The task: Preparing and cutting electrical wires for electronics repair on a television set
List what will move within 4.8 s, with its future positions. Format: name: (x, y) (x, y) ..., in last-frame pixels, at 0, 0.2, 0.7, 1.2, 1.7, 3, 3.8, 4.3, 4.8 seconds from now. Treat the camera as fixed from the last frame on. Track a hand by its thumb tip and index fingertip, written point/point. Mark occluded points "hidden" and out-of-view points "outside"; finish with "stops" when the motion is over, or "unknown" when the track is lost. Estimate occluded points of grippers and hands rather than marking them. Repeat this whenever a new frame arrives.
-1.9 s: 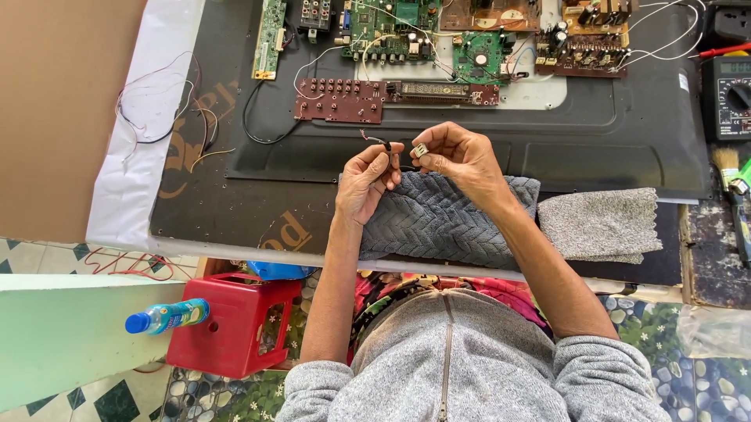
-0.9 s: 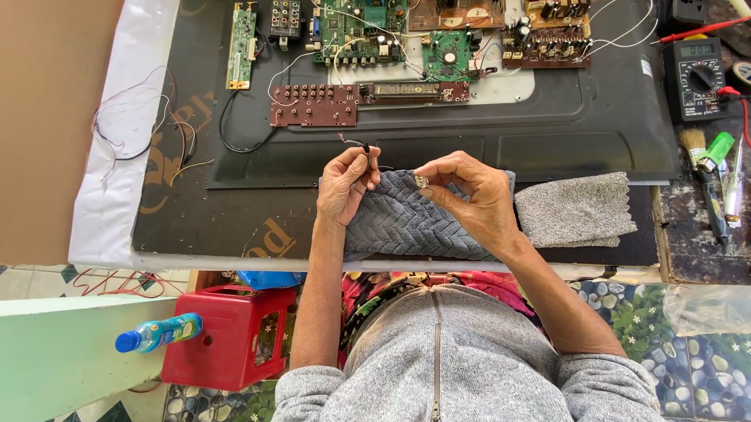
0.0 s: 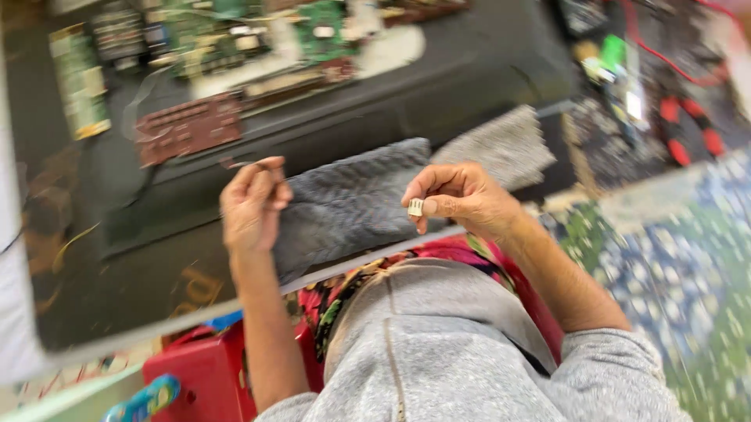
small white plastic connector: (415, 207) (543, 225) (614, 227) hidden hidden hidden hidden hidden hidden
short wire bundle with black tape and white plug: (256, 165) (253, 169) (250, 171) (239, 164) (237, 156) (279, 157) (300, 161) (297, 161) (293, 166)
left hand: (270, 174)/(274, 165) (267, 174)/(270, 172) (260, 175)/(263, 176) (251, 168)/(252, 168) (250, 162)/(251, 163) (282, 168)/(287, 164) (267, 173)/(297, 167) (295, 177)/(296, 173) (292, 176)/(292, 172)
right hand: (425, 207)/(415, 196) (543, 228)/(534, 218) (614, 225)/(610, 226) (653, 197)/(647, 201) (610, 215)/(591, 227) (288, 170)/(287, 159) (303, 161)/(304, 159) (300, 167)/(301, 164) (296, 174)/(299, 170)

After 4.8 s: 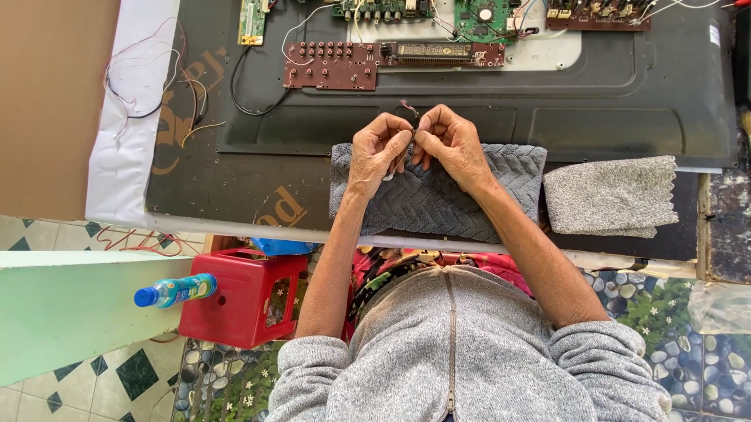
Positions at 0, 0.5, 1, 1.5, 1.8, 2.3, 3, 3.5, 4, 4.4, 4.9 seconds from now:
short wire bundle with black tape and white plug: (414, 127) (411, 119) (405, 121) (402, 123) (420, 129) (424, 132) (418, 131) (417, 131) (410, 128) (414, 130) (428, 101)
left hand: (410, 135)/(410, 131) (405, 131)/(407, 124) (402, 127)/(407, 121) (401, 127)/(407, 124) (410, 135)/(418, 130) (414, 137)/(424, 137) (417, 136)/(419, 137) (414, 134)/(416, 134) (409, 132)/(410, 132) (413, 132)/(416, 130) (422, 101)/(427, 100)
right hand: (414, 135)/(418, 132) (401, 146)/(409, 139) (421, 129)/(420, 126) (405, 145)/(400, 138) (427, 123)/(427, 124) (447, 111)/(446, 115) outside outside outside outside outside

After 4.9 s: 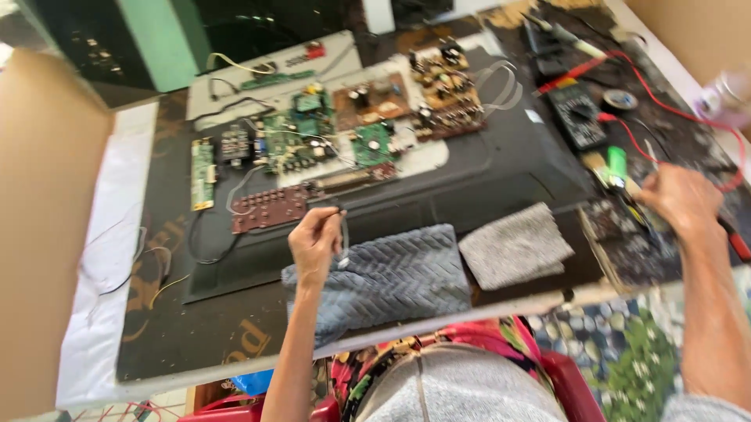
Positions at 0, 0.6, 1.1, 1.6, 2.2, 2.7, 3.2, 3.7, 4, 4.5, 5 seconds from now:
short wire bundle with black tape and white plug: (340, 213) (349, 128) (333, 127) (326, 128) (328, 129) (329, 131) (322, 131) (315, 133) (316, 135) (321, 135) (326, 132)
flat metal knife blade: (636, 190) (600, 122) (337, 105) (341, 133) (338, 131) (339, 130) (331, 129) (322, 133) (320, 134) (321, 134) (326, 131)
left hand: (335, 215)/(339, 213) (347, 136)/(354, 134) (333, 136)/(342, 133) (330, 137)/(334, 127) (338, 143)/(339, 133) (336, 143)/(338, 131) (329, 143)/(330, 137) (323, 144)/(324, 140) (325, 147)/(324, 145) (327, 147)/(326, 144) (329, 144)/(330, 141)
right hand: (632, 197)/(638, 198) (596, 131)/(599, 130) (360, 115)/(347, 106) (352, 145)/(332, 117) (344, 143)/(329, 122) (346, 143)/(329, 123) (339, 142)/(327, 127) (325, 144)/(316, 129) (324, 143)/(318, 127) (324, 140)/(325, 129) (325, 137)/(329, 125)

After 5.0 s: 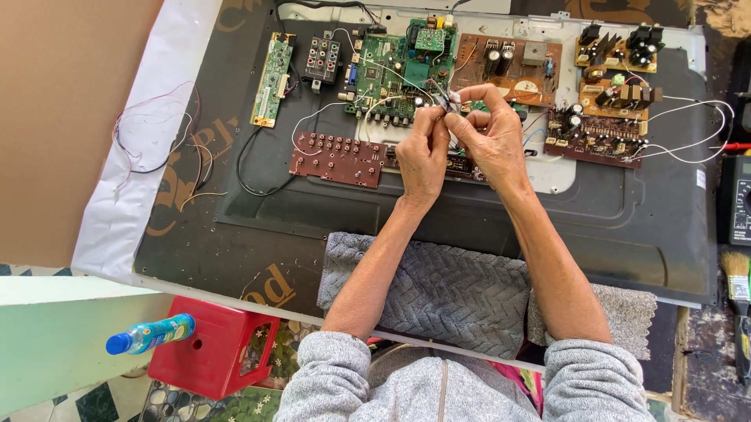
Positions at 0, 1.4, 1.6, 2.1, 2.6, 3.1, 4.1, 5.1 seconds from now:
short wire bundle with black tape and white plug: (448, 104) (429, 101) (430, 101) (430, 102) (432, 104) (436, 106) stops
left hand: (443, 118)/(447, 116) (428, 110)/(433, 110) (428, 110)/(434, 110) (428, 110)/(434, 114) (429, 113)/(434, 117) (434, 117)/(438, 119) stops
right hand: (447, 113)/(456, 97) (442, 125)/(437, 101) (440, 123)/(438, 99) (438, 122)/(436, 98) (437, 121)/(437, 99) (440, 116)/(440, 107) (443, 119)/(442, 97) (442, 115)/(444, 109)

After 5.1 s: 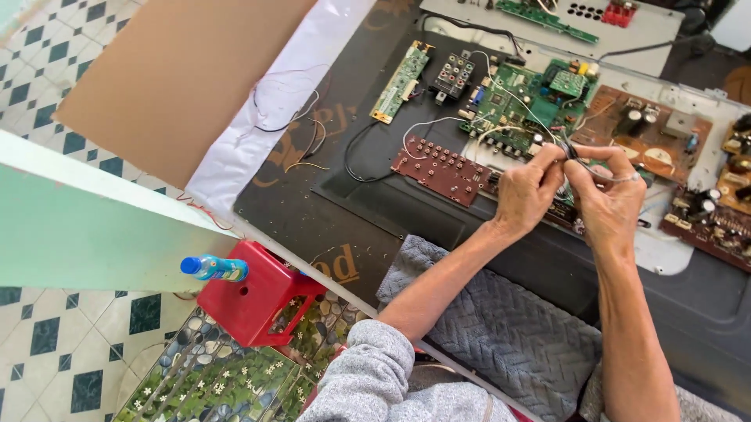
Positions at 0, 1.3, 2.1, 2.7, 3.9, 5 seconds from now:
short wire bundle with black tape and white plug: (570, 151) (565, 153) (570, 155) (579, 150) (578, 161) (595, 164)
flat metal knife blade: (590, 169) (581, 168) (588, 173) (588, 162) (695, 148) (643, 153)
left hand: (558, 160)/(561, 161) (556, 159)/(558, 158) (559, 167)/(568, 162) (568, 158)/(576, 163) (566, 166)/(571, 166) (589, 175)/(582, 171)
right hand: (568, 161)/(572, 155) (565, 166)/(565, 152) (586, 169)/(583, 157) (596, 164)/(585, 149) (650, 149)/(639, 150) (597, 168)/(601, 169)

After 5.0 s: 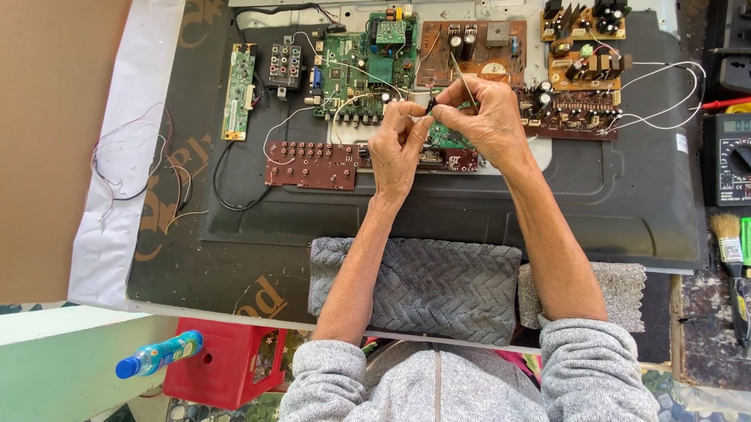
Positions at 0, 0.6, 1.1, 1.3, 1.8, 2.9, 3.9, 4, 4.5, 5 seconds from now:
short wire bundle with black tape and white plug: (431, 105) (426, 110) (430, 106) (429, 106) (432, 114) (426, 119) (425, 123) (421, 121) (416, 119) (416, 116)
flat metal knife blade: (462, 79) (456, 82) (460, 79) (458, 79) (459, 89) (446, 99) (433, 106) (429, 105) (443, 109) (448, 92)
left hand: (428, 118)/(423, 117) (420, 118)/(425, 123) (423, 117)/(424, 123) (425, 115)/(420, 109) (432, 123)/(426, 115) (419, 119)/(421, 123) (414, 124)/(422, 119) (412, 125)/(419, 119) (412, 120)/(410, 123) (410, 118)/(409, 118)
right hand: (434, 108)/(438, 108) (431, 112)/(436, 115) (434, 111)/(438, 112) (434, 109)/(440, 112) (434, 118)/(436, 113) (432, 120)/(432, 122) (440, 121)/(437, 124) (435, 121)/(437, 124) (429, 123)/(430, 126) (420, 119)/(425, 121)

